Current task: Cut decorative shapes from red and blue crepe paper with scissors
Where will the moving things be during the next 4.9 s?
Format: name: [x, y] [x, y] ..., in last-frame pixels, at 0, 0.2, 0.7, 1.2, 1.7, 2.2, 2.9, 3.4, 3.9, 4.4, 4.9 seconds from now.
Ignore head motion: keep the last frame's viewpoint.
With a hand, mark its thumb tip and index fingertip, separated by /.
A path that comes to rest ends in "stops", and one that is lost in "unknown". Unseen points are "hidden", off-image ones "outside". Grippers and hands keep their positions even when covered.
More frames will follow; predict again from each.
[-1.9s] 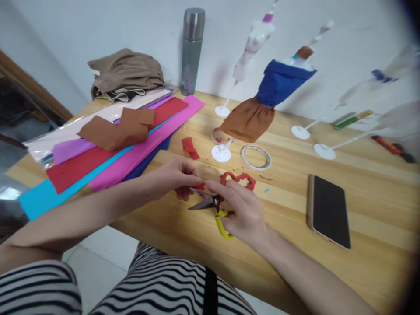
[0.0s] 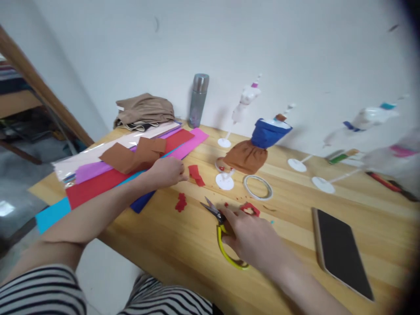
brown crepe paper sheet: [134, 155] [134, 155] [145, 155] [204, 170] [206, 76] [173, 147] [170, 167] [187, 157] [171, 153] [170, 158] [178, 169]
left hand: [183, 177]/[176, 181] [180, 164]/[174, 168] [166, 135]/[162, 141] [220, 153]/[205, 156] unknown
right hand: [232, 233]/[219, 209] [230, 232]/[223, 220] [214, 221]/[214, 220] [199, 166]/[199, 149] [197, 96]/[206, 84] [173, 170]/[173, 150] [192, 219]/[177, 203] [198, 207]/[188, 202] [191, 234]/[179, 228] [181, 252]/[173, 253] [185, 244]/[177, 250]

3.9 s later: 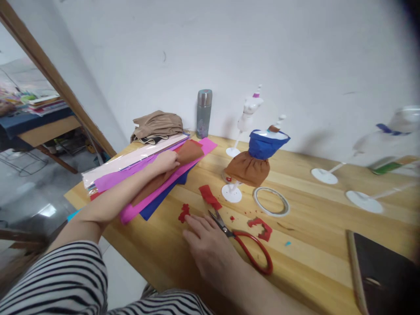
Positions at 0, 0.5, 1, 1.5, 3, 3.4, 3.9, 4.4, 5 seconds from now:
brown crepe paper sheet: [177, 164] [176, 169] [178, 180] [172, 181] stops
turquoise crepe paper sheet: [73, 214] [73, 214] [73, 214] [80, 218] hidden [140, 137] [183, 103] [117, 193] [134, 190]
long red crepe paper sheet: [192, 144] [192, 144] [192, 144] [192, 144] hidden [137, 158] stops
left hand: [178, 163]/[175, 166] [179, 162]/[177, 156] [187, 172]/[187, 165] [179, 162]/[176, 160] unknown
right hand: [194, 247]/[183, 239] [184, 266]/[176, 265] [188, 258]/[180, 263] [184, 258]/[181, 262] [183, 258]/[181, 259] [181, 258]/[180, 259] [182, 258]/[180, 261] [184, 257]/[180, 259] [184, 256]/[180, 259]

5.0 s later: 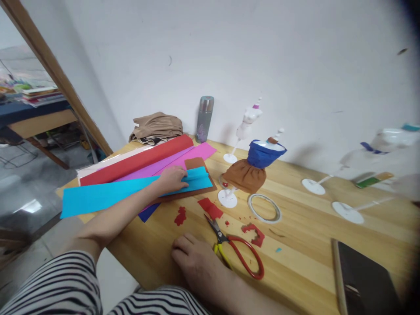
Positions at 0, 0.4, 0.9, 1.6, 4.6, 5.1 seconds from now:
jagged red paper offcut: [254, 233] [254, 233] [254, 233] [254, 233] hidden [281, 254]
turquoise crepe paper sheet: [131, 190] [128, 190] [128, 190] [153, 185] hidden hidden
left hand: [188, 183]/[185, 181] [179, 163]/[178, 163] [178, 182]/[178, 177] [176, 169]/[173, 168] unknown
right hand: [179, 258]/[174, 262] [179, 259]/[174, 262] [180, 259]/[174, 261] [198, 223]/[196, 220] unknown

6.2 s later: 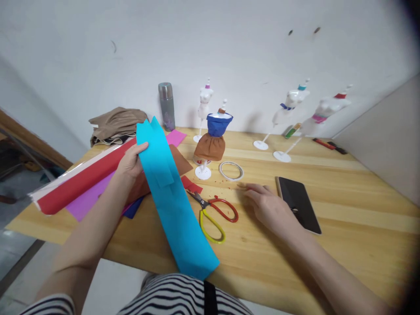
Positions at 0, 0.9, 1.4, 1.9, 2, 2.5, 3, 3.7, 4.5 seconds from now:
scissors with red and yellow handles: [207, 207] [219, 206] [223, 208] [207, 185] [195, 185] [166, 163] [163, 168] [215, 190] [203, 187]
turquoise crepe paper sheet: [172, 197] [178, 205] [184, 203] [191, 201] [191, 203] [193, 213] [196, 213] [195, 200] [186, 177]
left hand: [151, 143]/[155, 137] [159, 153]/[159, 139] unknown
right hand: [253, 200]/[238, 196] [229, 214]/[217, 200] [238, 211]/[213, 216] [196, 194]/[199, 186] [190, 191]/[185, 181] [171, 166]/[167, 161] [169, 173]/[160, 166] [214, 190]/[205, 196] [200, 180]/[194, 198]

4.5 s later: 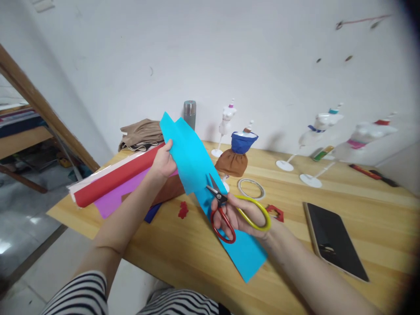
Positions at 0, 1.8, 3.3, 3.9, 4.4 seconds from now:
right hand: [222, 193]/[214, 211] [225, 196]/[212, 205] [230, 197]/[214, 205] [232, 199]/[218, 209] [231, 202]/[217, 210]

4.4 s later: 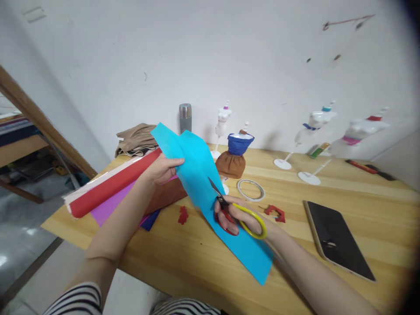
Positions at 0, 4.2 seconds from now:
scissors with red and yellow handles: [225, 206] [235, 204]
turquoise crepe paper sheet: [207, 192] [216, 195]
left hand: [188, 159]/[189, 150] [200, 169]/[207, 156]
right hand: [230, 207]/[217, 214] [239, 207]/[228, 220]

